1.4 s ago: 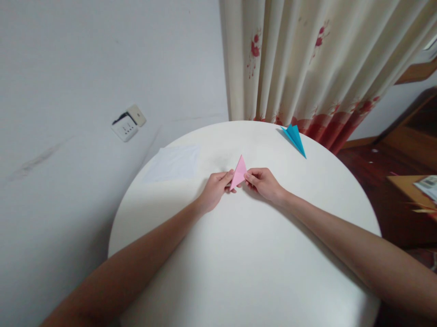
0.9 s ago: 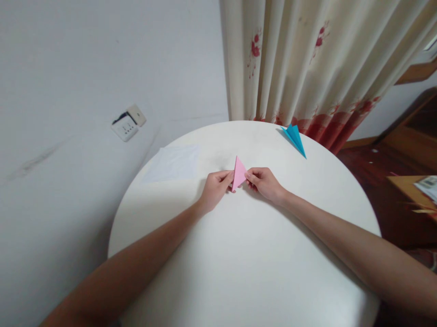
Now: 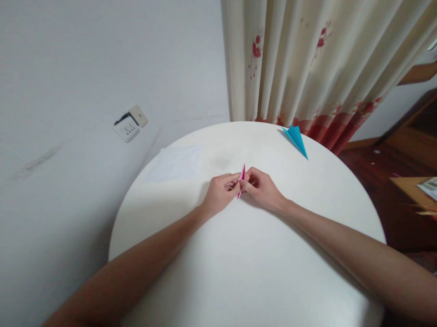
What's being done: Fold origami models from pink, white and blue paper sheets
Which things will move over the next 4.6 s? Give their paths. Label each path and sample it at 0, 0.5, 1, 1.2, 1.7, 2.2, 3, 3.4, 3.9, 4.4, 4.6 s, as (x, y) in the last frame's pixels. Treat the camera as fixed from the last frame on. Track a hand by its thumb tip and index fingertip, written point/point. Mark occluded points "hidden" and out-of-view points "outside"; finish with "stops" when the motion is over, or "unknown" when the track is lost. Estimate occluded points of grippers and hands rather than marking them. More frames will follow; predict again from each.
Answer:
left hand: (242, 184)/(248, 177) (239, 177)/(241, 171) (240, 178)/(239, 167) (242, 178)/(238, 166) (236, 174)/(235, 166) (243, 179)/(243, 167) (245, 183)/(244, 166) stops
right hand: (241, 182)/(246, 184) (246, 178)/(243, 174) (245, 176)/(241, 173) (245, 177)/(244, 165) (243, 176)/(239, 174) (245, 175)/(242, 168) (245, 178)/(245, 173) (244, 181)/(244, 177) (242, 184)/(242, 180) (245, 176)/(243, 172) (245, 176)/(247, 182)

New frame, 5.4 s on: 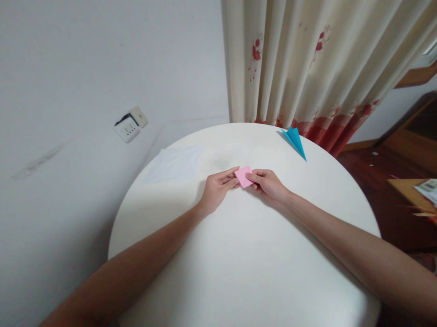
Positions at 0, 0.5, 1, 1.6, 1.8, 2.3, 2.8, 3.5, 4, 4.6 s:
pink origami paper boat: (244, 176) (244, 177) (244, 177) (246, 177) (246, 177) (245, 178) (242, 182) (246, 189) stops
left hand: (241, 179)/(239, 167) (246, 190)/(241, 168) (246, 188)/(240, 168) (245, 189)/(241, 168) (246, 189)/(241, 169) (244, 185)/(242, 171) (245, 183)/(242, 183) (246, 182)/(245, 192) stops

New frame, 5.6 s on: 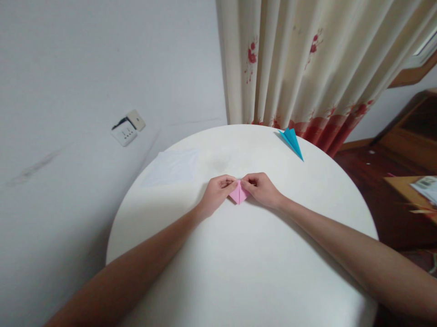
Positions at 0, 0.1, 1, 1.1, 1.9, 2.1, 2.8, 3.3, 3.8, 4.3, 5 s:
pink origami paper boat: (238, 193) (238, 194) (238, 182) (239, 177) (239, 175) (238, 181) (237, 183) (240, 182) stops
left hand: (240, 183)/(238, 185) (240, 183)/(239, 186) (229, 174)/(230, 175) (227, 172)/(227, 172) (225, 171)/(223, 173) (226, 172)/(226, 166) (238, 187)/(235, 184) (234, 187)/(235, 188) (237, 189)/(238, 188) (238, 190)/(239, 187) (235, 184)/(236, 186)
right hand: (242, 183)/(242, 191) (242, 184)/(241, 192) (251, 171)/(248, 177) (253, 168)/(249, 173) (255, 168)/(252, 171) (253, 173)/(249, 176) (247, 183)/(242, 181) (249, 183)/(245, 180) (250, 183)/(247, 186) stops

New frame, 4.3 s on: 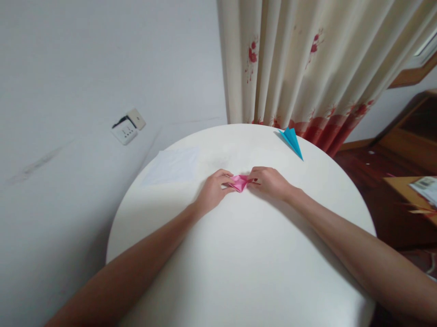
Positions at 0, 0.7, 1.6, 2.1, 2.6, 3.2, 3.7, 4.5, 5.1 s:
pink origami paper boat: (239, 183) (239, 179) (240, 179) (241, 181) (240, 180) (238, 180) (237, 178) (277, 145) (278, 148)
left hand: (237, 189)/(239, 185) (235, 182)/(236, 185) (238, 182)/(237, 181) (240, 184)/(240, 184) (233, 185)/(237, 186) (220, 181)/(229, 164) (220, 177)/(225, 163) stops
right hand: (250, 184)/(246, 184) (250, 182)/(248, 183) (247, 182)/(247, 185) (247, 183)/(250, 186) (249, 185)/(247, 184) (255, 184)/(248, 176) (250, 187)/(249, 188) (286, 153)/(281, 153) (283, 160)/(283, 161)

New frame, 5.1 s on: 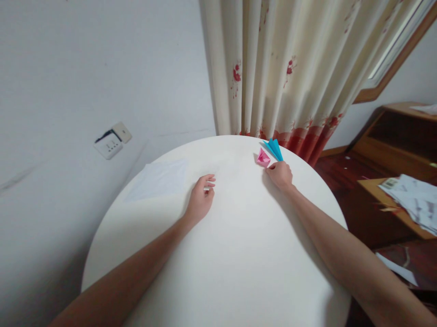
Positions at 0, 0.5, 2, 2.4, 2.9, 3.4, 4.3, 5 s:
white paper sheet: (158, 180) (158, 180) (156, 181) (164, 182) (222, 194) stops
left hand: (212, 190)/(214, 178) (213, 189)/(216, 178) (170, 181)/(171, 171) (174, 180)/(160, 178) (219, 199)/(213, 184) (200, 184)/(206, 178) (214, 201)/(212, 184) (214, 194)/(213, 182)
right hand: (269, 170)/(269, 170) (266, 163)/(265, 165) (254, 181)/(251, 178) (253, 181)/(251, 180) (253, 179)/(251, 181) (253, 180)/(249, 179) (232, 203)/(237, 184) (248, 187)/(245, 190)

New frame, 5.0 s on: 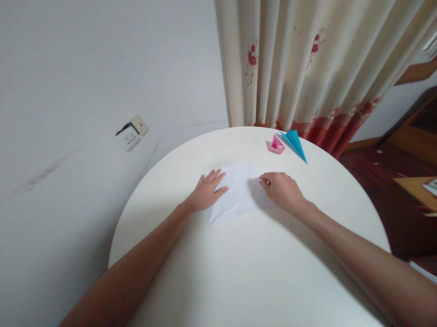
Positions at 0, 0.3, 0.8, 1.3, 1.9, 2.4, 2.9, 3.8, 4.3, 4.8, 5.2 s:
left hand: (227, 188)/(226, 175) (201, 167)/(201, 160) (231, 199)/(226, 175) (235, 204)/(231, 176) (231, 195)/(234, 185) (225, 183)/(229, 182) (224, 181)/(228, 182) (213, 174)/(216, 174) (228, 187)/(230, 187) (223, 180)/(226, 182) (220, 175)/(223, 177)
right hand: (263, 182)/(260, 185) (278, 170)/(273, 170) (272, 171)/(259, 166) (246, 198)/(244, 177) (250, 190)/(246, 184) (257, 181)/(252, 181) (272, 176)/(270, 178) (265, 180)/(261, 183) (258, 184)/(254, 188) (258, 184)/(257, 186) (261, 176)/(258, 179)

